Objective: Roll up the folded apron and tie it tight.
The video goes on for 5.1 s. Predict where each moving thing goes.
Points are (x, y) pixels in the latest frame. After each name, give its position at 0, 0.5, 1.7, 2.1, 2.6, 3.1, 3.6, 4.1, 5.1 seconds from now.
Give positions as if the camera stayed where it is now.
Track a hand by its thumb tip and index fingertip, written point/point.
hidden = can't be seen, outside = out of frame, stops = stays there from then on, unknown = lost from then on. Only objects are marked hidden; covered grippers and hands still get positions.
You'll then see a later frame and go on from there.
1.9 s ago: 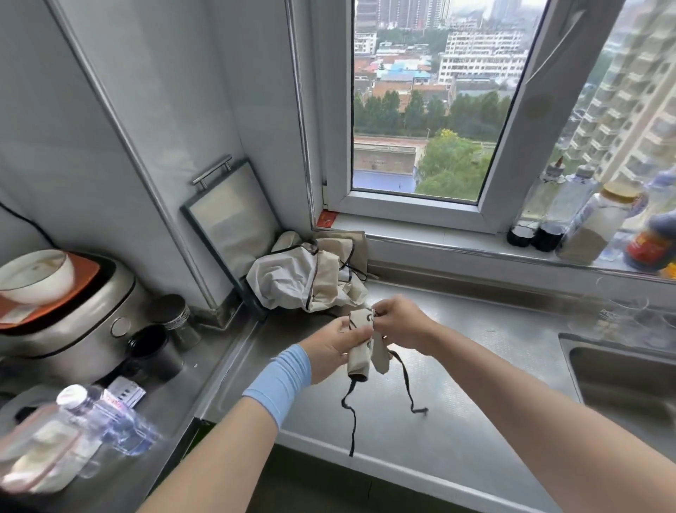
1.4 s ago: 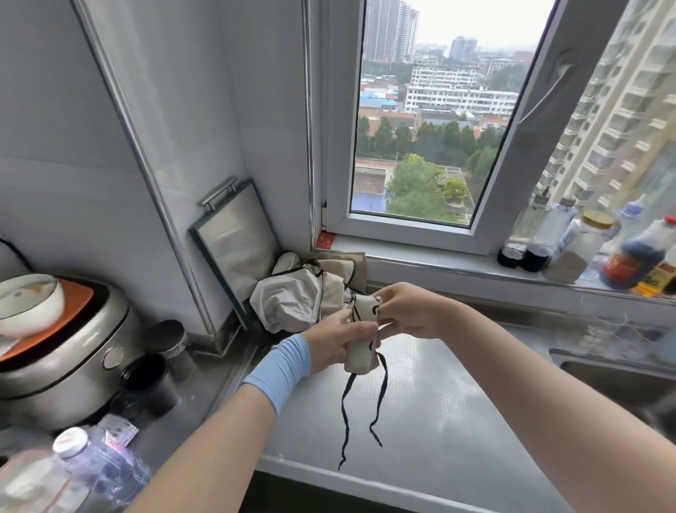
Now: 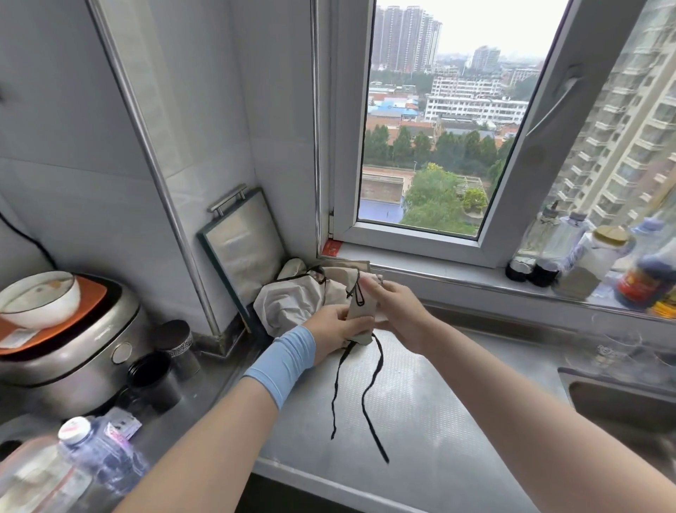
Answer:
rolled beige apron with black ties: (362, 309) (359, 316) (346, 299) (364, 343) (345, 347) (336, 357) (338, 392) (364, 390) (388, 412)
left hand: (373, 320)/(371, 326) (362, 340)/(362, 320) (343, 289)/(352, 296) (365, 328)/(366, 342) (335, 349)/(337, 347) (327, 344)/(338, 334) (337, 377)/(338, 392) (362, 393)/(364, 391) (382, 401)/(382, 407)
right hand: (358, 281)/(353, 295) (384, 311)/(385, 324) (337, 365)/(324, 356) (388, 340)/(385, 350) (358, 335)/(354, 341) (341, 378)/(336, 382) (336, 378)/(341, 372) (361, 395)/(360, 379) (391, 400)/(389, 399)

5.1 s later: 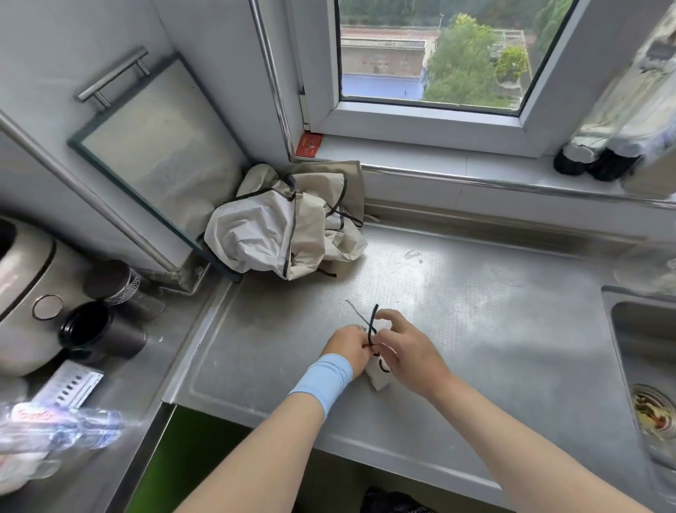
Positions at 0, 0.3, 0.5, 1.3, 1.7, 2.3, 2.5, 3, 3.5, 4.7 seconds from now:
rolled beige apron with black ties: (377, 358) (373, 360) (373, 362) (373, 353) (375, 348) (367, 340) (370, 341) (369, 332) stops
left hand: (371, 344)/(371, 350) (370, 345)/(371, 355) (360, 348)/(369, 344) (362, 350)/(365, 348) (372, 346)/(371, 340) (347, 334)/(352, 346) (346, 327)/(353, 339) (356, 322)/(349, 335) (353, 324)/(343, 334) (377, 305)/(379, 311)
right hand: (381, 344)/(377, 345) (376, 336)/(375, 337) (371, 336)/(369, 339) (375, 345)/(384, 349) (368, 341)/(387, 341) (384, 337)/(382, 344) (390, 330)/(386, 338) (387, 323)/(389, 326) (377, 325)/(384, 332) (372, 307)/(375, 314)

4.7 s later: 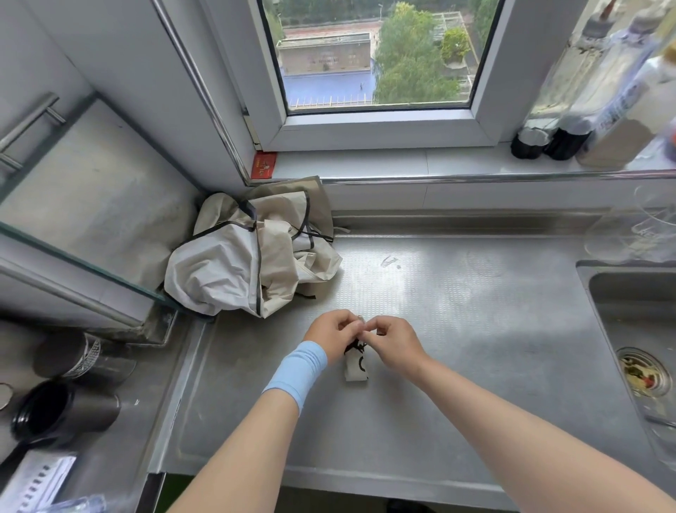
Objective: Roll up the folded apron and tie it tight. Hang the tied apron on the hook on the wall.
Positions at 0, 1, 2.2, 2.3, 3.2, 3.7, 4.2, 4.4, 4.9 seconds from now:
rolled beige apron with black ties: (356, 354) (363, 352) (370, 356) (371, 357) (375, 349) (372, 348) (368, 348) (363, 353) (350, 337)
left hand: (361, 325)/(363, 332) (367, 335)/(364, 345) (368, 357)/(372, 359) (367, 358)/(371, 361) (351, 341)/(363, 348) (342, 342)/(356, 346) (338, 327)/(353, 331) (343, 347)/(341, 330) (352, 352)/(346, 330)
right hand: (356, 329)/(361, 336) (380, 328)/(376, 335) (374, 365)/(367, 357) (372, 362)/(368, 357) (395, 349)/(395, 359) (397, 354)/(390, 358) (394, 333)/(372, 295) (383, 334)/(352, 322) (364, 333)/(359, 318)

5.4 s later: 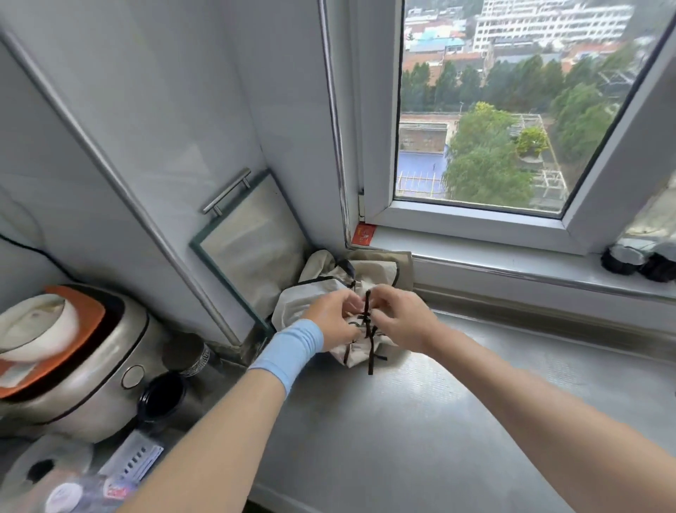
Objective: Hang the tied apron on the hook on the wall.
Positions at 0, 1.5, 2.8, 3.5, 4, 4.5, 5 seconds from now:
rolled beige apron with black ties: (364, 323) outside outside outside (397, 267) (429, 422) (422, 436)
left hand: (363, 331)/(363, 306) outside outside outside (408, 266)/(390, 259) (432, 420)/(437, 411) (420, 430)/(420, 432)
right hand: (374, 313)/(369, 309) outside outside outside (412, 257)/(422, 271) (442, 414)/(430, 416) (438, 429)/(438, 410)

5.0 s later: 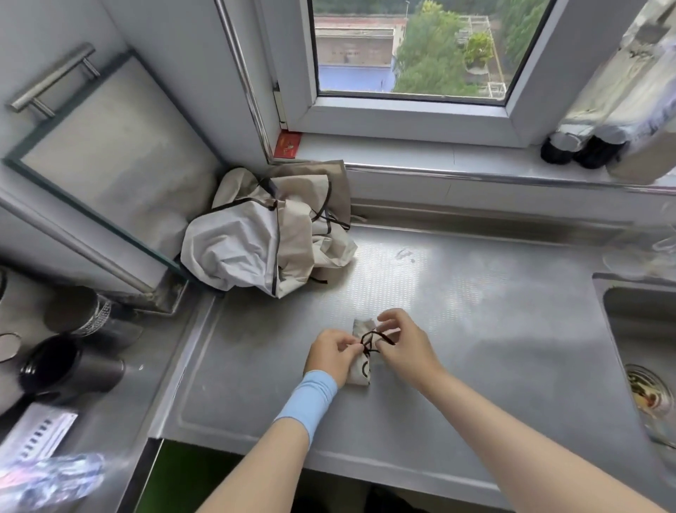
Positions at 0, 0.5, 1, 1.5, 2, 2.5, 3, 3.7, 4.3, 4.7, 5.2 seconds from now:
rolled beige apron with black ties: (362, 352) (358, 352) (360, 351) (367, 348) (364, 353) (369, 351) (384, 325) (382, 331) (371, 341) (373, 342) (384, 349)
left hand: (361, 347)/(361, 349) (348, 343)/(349, 346) (356, 345)/(351, 348) (370, 348)/(366, 345) (358, 342)/(353, 347) (370, 352)/(365, 356) (372, 329)/(364, 310) (368, 337)/(373, 341) (359, 333)/(357, 345) (355, 337)/(355, 348) (386, 334)/(385, 343)
right hand: (378, 343)/(377, 325) (356, 347)/(353, 343) (365, 345)/(365, 351) (371, 341)/(372, 345) (366, 347)/(367, 350) (375, 339)/(375, 343) (398, 336)/(393, 335) (401, 337)/(391, 292) (385, 334)/(384, 342) (387, 337)/(389, 345) (394, 342)/(403, 355)

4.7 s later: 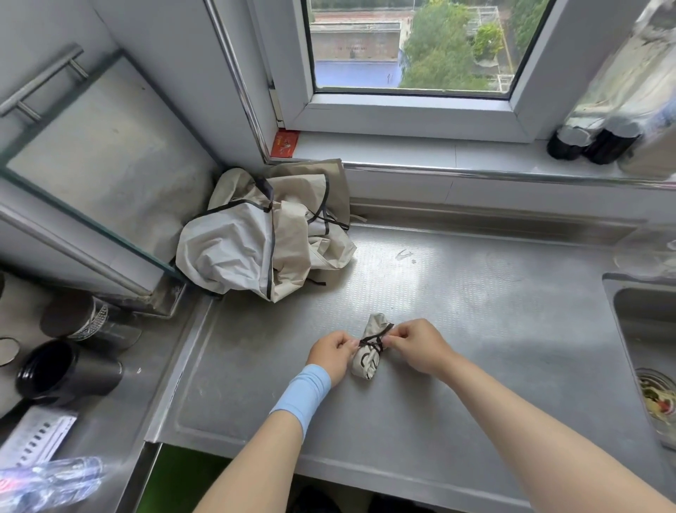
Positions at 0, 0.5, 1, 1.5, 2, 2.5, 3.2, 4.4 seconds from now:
rolled beige apron with black ties: (371, 347) (382, 354) (381, 355) (390, 355) (391, 358) (390, 350) stops
left hand: (353, 341)/(353, 353) (384, 339)/(383, 348) (396, 328)/(392, 335) (398, 339)/(391, 345) (400, 348)/(394, 352) (389, 341)/(396, 344) (385, 343)/(393, 349) (376, 344)/(382, 346)
right hand: (385, 342)/(387, 350) (393, 347)/(402, 360) (392, 337)/(396, 341) (397, 330)/(398, 334) (403, 317)/(397, 323) (399, 350)/(398, 350) (394, 353)/(389, 343) (398, 341)/(416, 356)

